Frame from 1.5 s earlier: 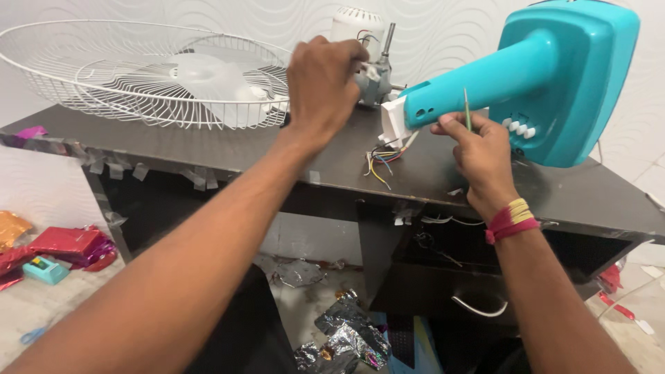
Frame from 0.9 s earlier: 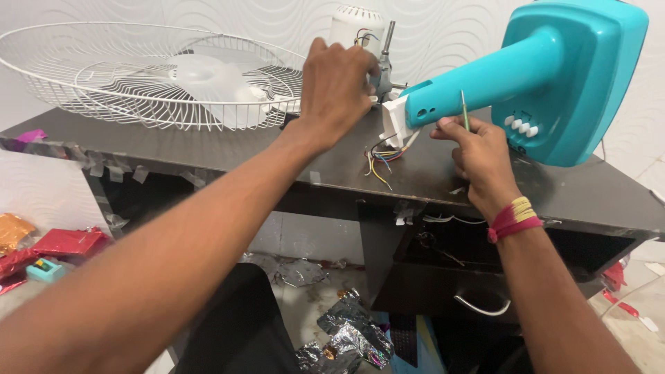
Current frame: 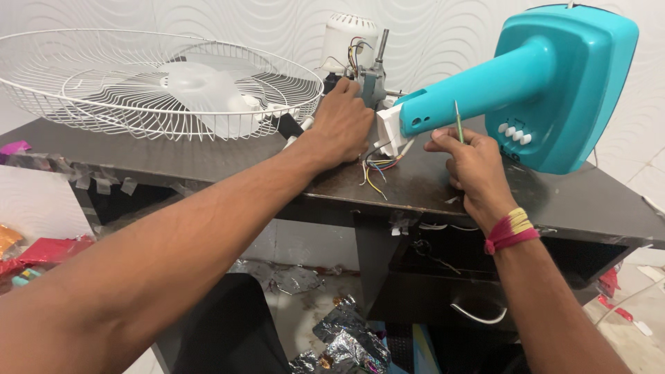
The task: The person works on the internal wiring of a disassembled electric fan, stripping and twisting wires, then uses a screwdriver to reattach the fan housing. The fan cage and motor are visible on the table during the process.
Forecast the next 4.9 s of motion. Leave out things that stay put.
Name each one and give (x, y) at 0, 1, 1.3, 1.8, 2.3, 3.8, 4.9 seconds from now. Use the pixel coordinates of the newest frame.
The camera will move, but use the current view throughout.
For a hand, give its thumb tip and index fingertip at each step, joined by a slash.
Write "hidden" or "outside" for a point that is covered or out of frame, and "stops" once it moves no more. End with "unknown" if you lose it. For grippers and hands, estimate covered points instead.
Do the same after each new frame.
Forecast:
teal fan base with stand: (535, 83) (510, 74) (486, 69) (514, 77) (508, 73) (506, 73) (479, 64)
green-handled screwdriver: (459, 127) (465, 101) (443, 112) (435, 123) (441, 130) (435, 121) (455, 104)
white plastic fan neck joint: (390, 129) (395, 135) (395, 139) (396, 142) (398, 144) (395, 145) (392, 143)
left hand: (359, 143)/(349, 130) (414, 112)/(398, 104) (402, 104)/(388, 103) (405, 102)/(399, 111) (406, 103)/(397, 123) (410, 107)/(398, 106) (398, 103)/(391, 131)
right hand: (439, 137)/(434, 141) (467, 116)/(462, 94) (449, 122)/(444, 105) (448, 122)/(442, 117) (439, 134)/(433, 123) (445, 125)/(444, 120) (456, 87)/(469, 104)

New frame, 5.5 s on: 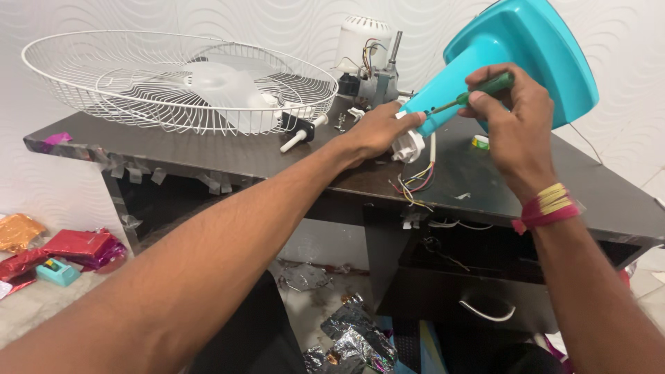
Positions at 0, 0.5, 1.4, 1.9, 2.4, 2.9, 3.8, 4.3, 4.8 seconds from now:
teal fan base with stand: (499, 62) (492, 63) (488, 61) (485, 60) stops
green-handled screwdriver: (468, 97) (474, 96) (470, 81) (471, 79) (467, 84) stops
left hand: (422, 117)/(412, 125) (420, 115)/(413, 129) (422, 114)/(414, 135) stops
right hand: (476, 91)/(471, 81) (459, 96)/(493, 48) (458, 89)/(485, 45) (462, 88)/(484, 48) (464, 85)/(481, 44) (468, 78)/(483, 31) (478, 74)/(485, 38) (479, 77)/(493, 45) (478, 87)/(491, 53)

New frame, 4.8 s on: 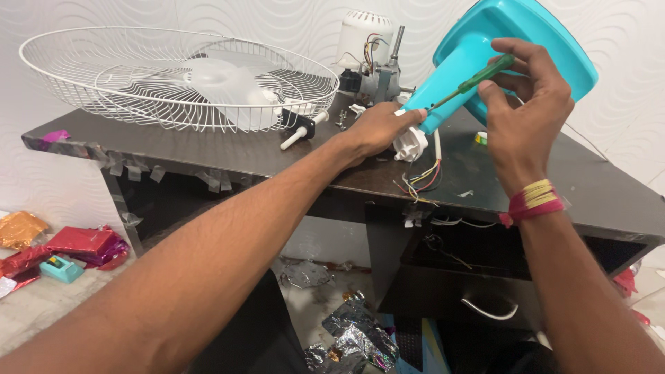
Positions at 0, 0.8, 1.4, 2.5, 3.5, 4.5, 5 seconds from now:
teal fan base with stand: (486, 54) (486, 59) (484, 57) (492, 57) (512, 64) stops
green-handled screwdriver: (472, 81) (472, 87) (470, 86) (473, 82) (474, 94) (474, 96) (472, 100)
left hand: (425, 113)/(414, 135) (425, 114)/(414, 137) (424, 115)/(411, 139) (425, 113)/(411, 136) (420, 111)/(415, 126) stops
right hand: (483, 83)/(496, 48) (475, 68)/(489, 51) (469, 70)/(485, 45) (485, 66)/(516, 52) (472, 88)/(500, 54) (462, 93)/(495, 75) (478, 103)/(500, 54)

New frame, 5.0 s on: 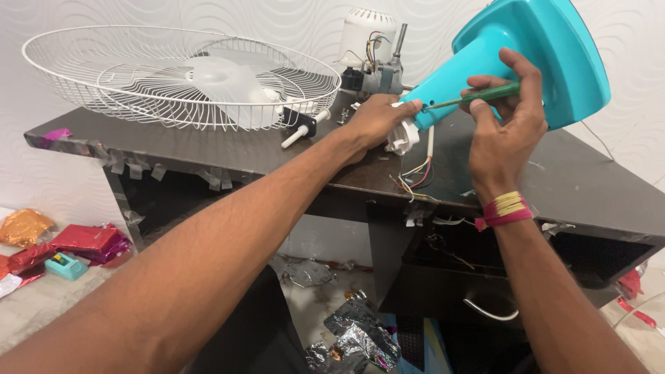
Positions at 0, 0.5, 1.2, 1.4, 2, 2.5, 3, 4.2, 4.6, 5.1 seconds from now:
teal fan base with stand: (513, 60) (512, 59) (515, 59) (516, 61) (512, 59) (478, 61) (480, 66) (484, 60) (477, 60) (481, 66)
green-handled screwdriver: (474, 98) (475, 99) (477, 103) (482, 102) (479, 104) (486, 109) hidden (434, 52) hidden hidden
white plastic fan neck joint: (403, 136) (404, 136) (405, 136) (405, 136) (399, 136) (399, 130) (393, 116) (389, 114) (386, 114) (393, 101)
long metal bolt: hidden hidden hidden hidden (425, 112) (414, 102) (410, 89) hidden hidden hidden
left hand: (420, 103)/(416, 122) (420, 103)/(416, 123) (421, 104)/(416, 123) (422, 104)/(416, 124) (421, 109)/(418, 121) (411, 102)/(409, 119) (405, 94)/(404, 100) (397, 88)/(396, 97) (395, 91)/(392, 98) (394, 77)/(392, 91)
right hand: (480, 101)/(502, 52) (471, 101)/(498, 67) (470, 102)/(503, 70) (482, 97)/(518, 70) (477, 98)/(510, 71) (456, 108)/(465, 91) (412, 125)/(418, 86) (434, 52)/(435, 54) (458, 119)/(460, 119) (404, 143)/(408, 129)

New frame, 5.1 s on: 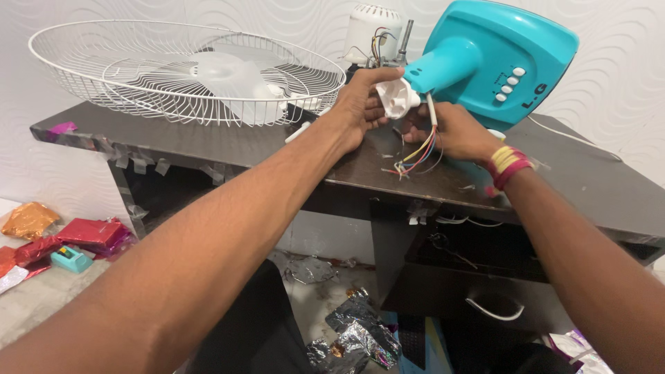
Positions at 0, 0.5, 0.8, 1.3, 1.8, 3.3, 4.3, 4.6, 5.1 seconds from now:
teal fan base with stand: (486, 62) (488, 63) (486, 63) (489, 60) (507, 66) (548, 83) (560, 84) (563, 84) (549, 81)
green-handled screwdriver: hidden hidden hidden (464, 129) (470, 126) hidden hidden (518, 76) (434, 99)
white plastic fan neck joint: (396, 98) (399, 95) (394, 94) (390, 102) (399, 103) (393, 87) (426, 107) (426, 107) (412, 110)
left hand: (397, 73)/(396, 87) (394, 70)/(397, 84) (398, 71)/(397, 82) (401, 87)/(400, 94) (409, 89)/(407, 96) (413, 110)/(389, 64) (410, 106)/(404, 84) (384, 107)/(388, 98) (373, 124)/(377, 111)
right hand: (406, 140)/(411, 127) (404, 133)/(399, 117) (421, 113)/(416, 109) (453, 60)/(429, 89) (455, 66)/(455, 87) (498, 68)/(479, 90) (500, 98)/(533, 108) (504, 76)/(519, 62) (416, 111)/(418, 88)

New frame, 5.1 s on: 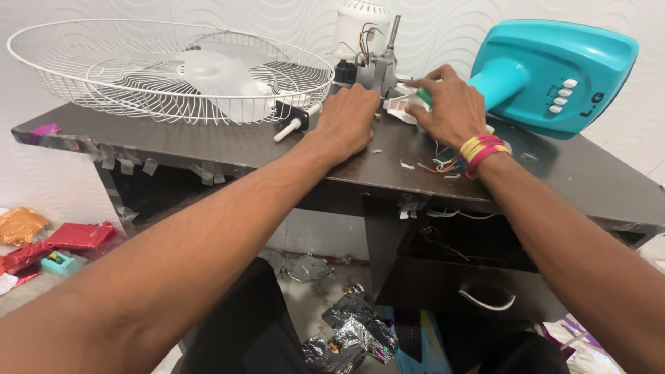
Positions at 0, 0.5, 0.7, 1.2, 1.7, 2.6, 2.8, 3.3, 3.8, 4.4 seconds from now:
green-handled screwdriver: (424, 96) (441, 84) (437, 79) (387, 55) (372, 53) (403, 94) (412, 84) (422, 74) (429, 69) (435, 66)
white plastic fan neck joint: (403, 108) (411, 87) (398, 83) (335, 46) (300, 74) stops
long metal bolt: (378, 115) (378, 115) (378, 115) (378, 115) (378, 115) (384, 110) (390, 91) (385, 80) (387, 80) (393, 76)
left hand: (364, 123)/(368, 109) (364, 126)/(367, 108) (364, 125)/(366, 110) (368, 124)/(368, 106) (366, 127)/(364, 107) (363, 118)/(363, 102) (366, 106)/(366, 100) (378, 77)/(375, 71) (380, 78)/(377, 70) (382, 80)/(377, 77)
right hand: (407, 108)/(408, 85) (415, 95)/(428, 86) (402, 88)/(417, 77) (358, 61)/(363, 51) (362, 59)/(346, 45) (394, 106)/(388, 97) (399, 93)/(393, 88) (392, 84)/(385, 78) (394, 72)/(394, 74) (399, 62)/(399, 72)

